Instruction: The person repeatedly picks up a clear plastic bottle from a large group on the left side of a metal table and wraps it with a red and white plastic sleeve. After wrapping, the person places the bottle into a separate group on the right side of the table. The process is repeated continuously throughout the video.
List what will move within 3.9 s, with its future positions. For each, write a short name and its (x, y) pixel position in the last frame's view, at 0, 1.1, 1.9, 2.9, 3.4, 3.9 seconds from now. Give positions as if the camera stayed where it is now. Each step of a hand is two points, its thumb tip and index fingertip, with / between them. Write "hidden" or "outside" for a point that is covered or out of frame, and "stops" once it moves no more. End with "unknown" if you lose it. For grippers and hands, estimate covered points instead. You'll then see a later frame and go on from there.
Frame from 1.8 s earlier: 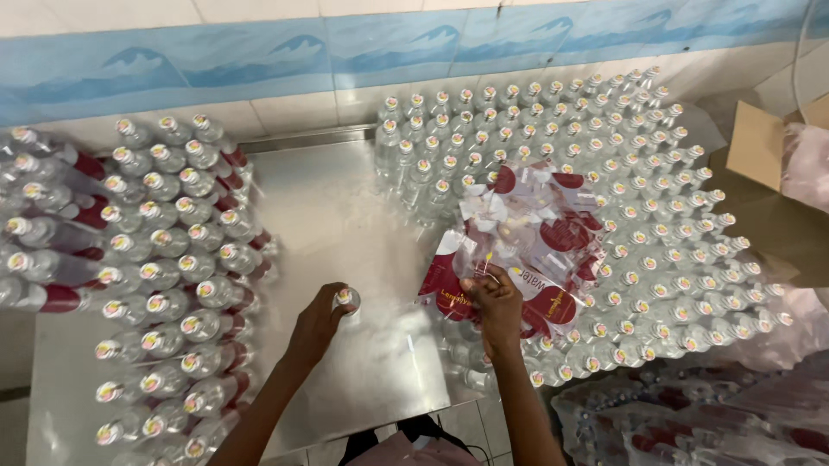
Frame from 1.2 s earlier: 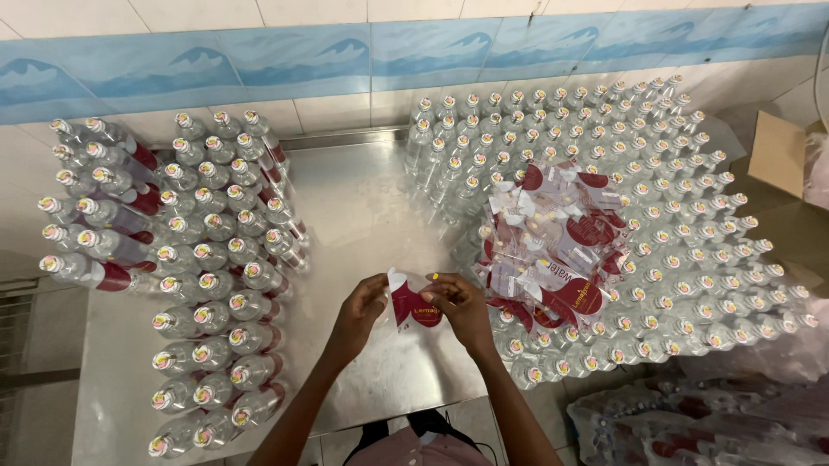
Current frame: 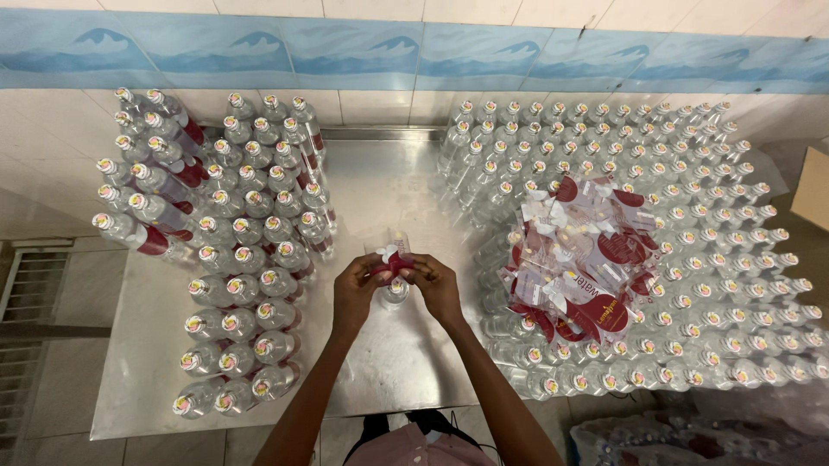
red and white plastic sleeve: (391, 259) (399, 257) (394, 292) (394, 287) (395, 295) (395, 297)
left hand: (392, 273)/(382, 254) (397, 275)/(391, 257) (380, 306)/(390, 274) (378, 316)/(374, 279) (398, 302)/(391, 274) (401, 297)/(394, 277)
right hand: (400, 271)/(404, 253) (414, 267)/(409, 250) (400, 304)/(403, 279) (377, 303)/(414, 269) (372, 309)/(401, 274) (374, 304)/(397, 278)

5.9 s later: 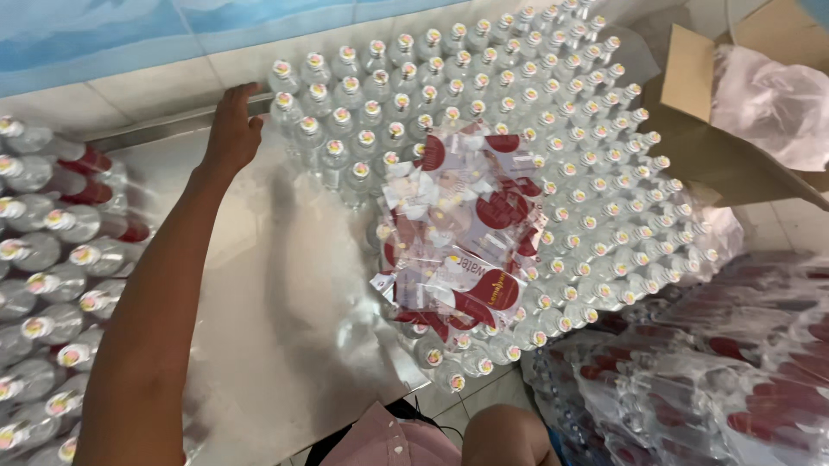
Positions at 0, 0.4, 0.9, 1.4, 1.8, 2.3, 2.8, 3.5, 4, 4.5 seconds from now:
clear plastic bottle: (290, 118) (283, 120) (257, 207) (273, 309) (275, 325) stops
red and white plastic sleeve: (477, 282) (477, 282) (472, 285) (467, 312) (305, 338) (252, 379) (237, 326) (246, 295) stops
left hand: (256, 117)/(258, 86) (288, 114)/(279, 99) (247, 201)/(236, 184) (265, 320)/(263, 301) (274, 350)/(259, 327) (245, 380)/(234, 365) (249, 320)/(234, 324) (248, 329)/(230, 304) (244, 320)/(225, 306) (224, 321)/(229, 313)
right hand: outside (513, 288)/(512, 260) (479, 326)/(479, 289) (494, 320)/(491, 303) (329, 359)/(319, 356) (282, 403)/(287, 369) (257, 333)/(256, 311) (256, 312)/(253, 291) (272, 299)/(265, 284) (275, 301)/(266, 290)

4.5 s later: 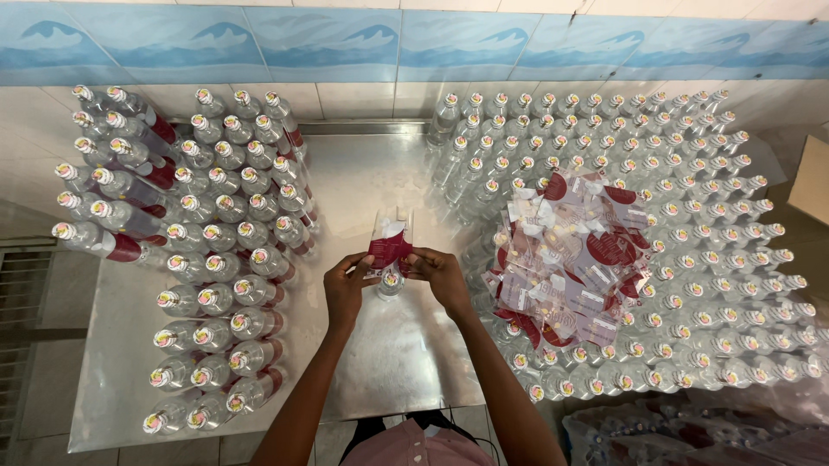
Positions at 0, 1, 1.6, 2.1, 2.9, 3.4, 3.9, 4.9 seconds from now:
clear plastic bottle: (390, 281) (389, 282) (389, 285) (391, 286) (391, 286) (370, 282) (306, 266) (300, 257)
red and white plastic sleeve: (391, 245) (389, 273) (389, 288) (391, 290) (391, 291) (376, 287) (314, 270) (307, 263)
left hand: (371, 256)/(372, 254) (377, 285)/(375, 274) (378, 305)/(373, 278) (394, 293)/(388, 268) (399, 289)/(389, 270) (372, 283)/(359, 265) (296, 268)/(289, 250) (458, 158)/(472, 140)
right hand: (409, 256)/(402, 247) (407, 281)/(402, 267) (385, 299)/(401, 273) (378, 302)/(394, 269) (380, 299)/(393, 269) (383, 317)/(406, 279) (534, 317)/(537, 300) (624, 308)/(627, 300)

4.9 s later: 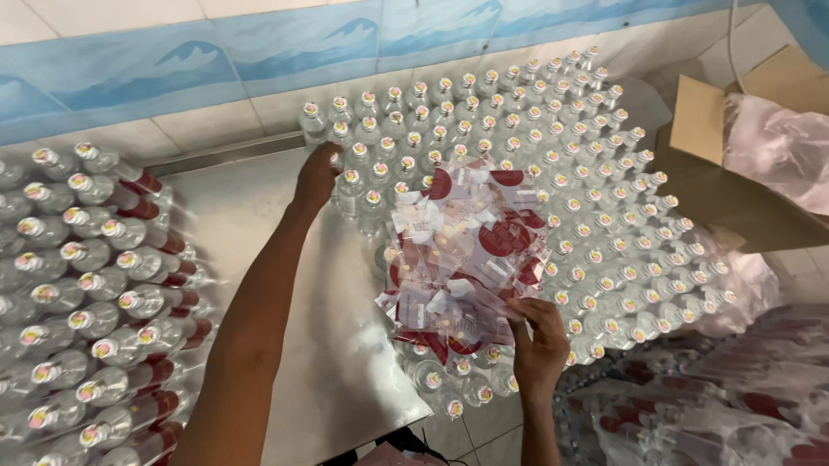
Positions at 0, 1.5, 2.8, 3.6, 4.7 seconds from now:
clear plastic bottle: (338, 168) hidden (265, 362) (278, 357) (286, 356)
red and white plastic sleeve: (482, 304) (305, 351) (277, 337) (293, 344) (298, 353)
left hand: (335, 170)/(344, 149) (280, 373)/(276, 345) (268, 360)/(248, 325) (280, 371)/(258, 343) (287, 365)/(272, 341)
right hand: (509, 312)/(510, 303) (296, 362)/(304, 332) (278, 356)/(274, 339) (280, 375)/(294, 342) (277, 374)/(280, 335)

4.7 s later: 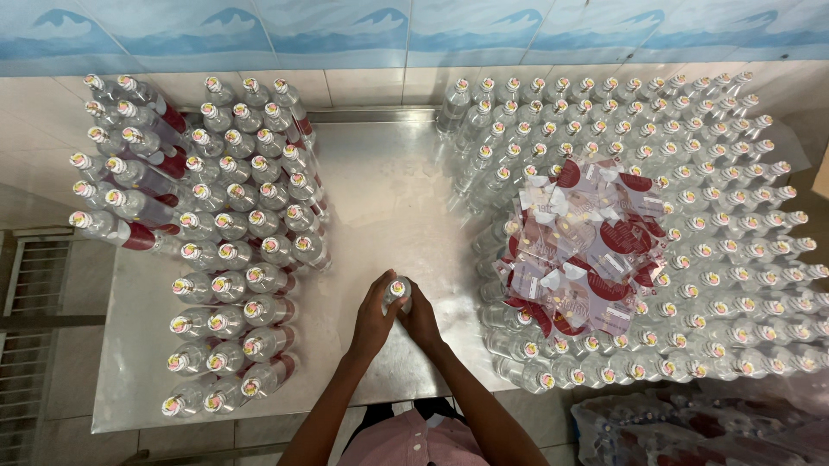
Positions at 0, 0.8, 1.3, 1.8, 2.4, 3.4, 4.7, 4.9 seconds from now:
clear plastic bottle: (399, 294) (308, 288) (301, 282) stops
clear plastic bottle: (475, 167) (475, 167) (475, 167) (475, 167) (438, 213) hidden (396, 295) (396, 295)
red and white plastic sleeve: (399, 298) (314, 293) (310, 284) stops
red and white plastic sleeve: hidden hidden (568, 300) (593, 293) (548, 309) (432, 303) (396, 266) (393, 264)
left hand: (405, 298)/(395, 275) (308, 288)/(298, 274) (298, 285)/(285, 271) (468, 173)/(467, 148) (436, 212)/(441, 196) (432, 318)/(423, 273) (393, 285)/(381, 265) (395, 286)/(382, 272)
right hand: (390, 307)/(398, 274) (464, 319)/(472, 296) (585, 328)/(581, 297) (620, 314)/(625, 306) (568, 316)/(584, 302) (448, 299)/(459, 277) (410, 279)/(408, 259) (411, 278)/(407, 257)

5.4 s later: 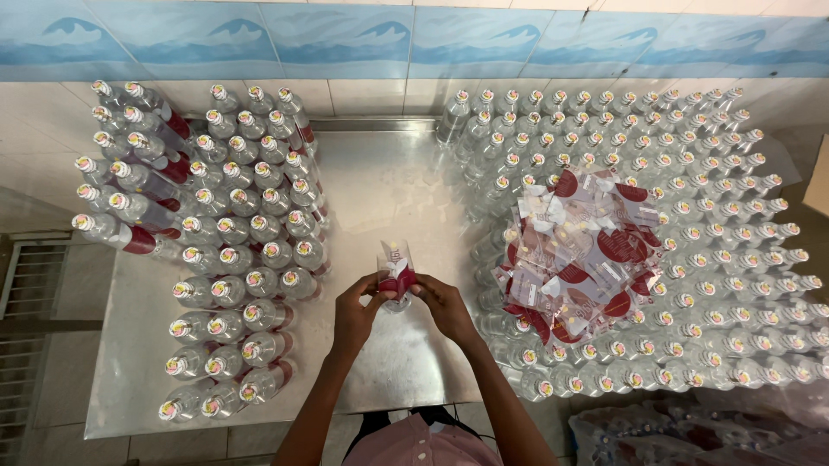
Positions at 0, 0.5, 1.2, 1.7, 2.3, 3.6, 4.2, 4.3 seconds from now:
clear plastic bottle: (396, 299) (398, 299) (398, 300) (399, 300) (388, 301) (310, 310) stops
clear plastic bottle: (492, 195) (492, 195) (492, 195) (492, 195) (492, 195) (492, 195) (465, 219) (440, 240)
red and white plastic sleeve: (395, 271) (399, 298) (398, 303) (399, 304) (393, 306) (324, 310) stops
red and white plastic sleeve: hidden hidden hidden hidden (620, 206) (621, 196) (645, 196) (609, 221)
left hand: (396, 291)/(387, 271) (393, 312)/(388, 288) (384, 304)/(387, 280) (405, 306)/(397, 285) (393, 304)/(382, 285) (457, 212)/(456, 188) (471, 218)/(464, 203) (449, 240)/(442, 224)
right hand: (412, 287)/(402, 274) (404, 310)/(406, 284) (385, 316)/(401, 283) (387, 314)/(398, 282) (383, 322)/(402, 283) (622, 236)/(619, 203) (633, 217)/(642, 214) (606, 235)/(618, 234)

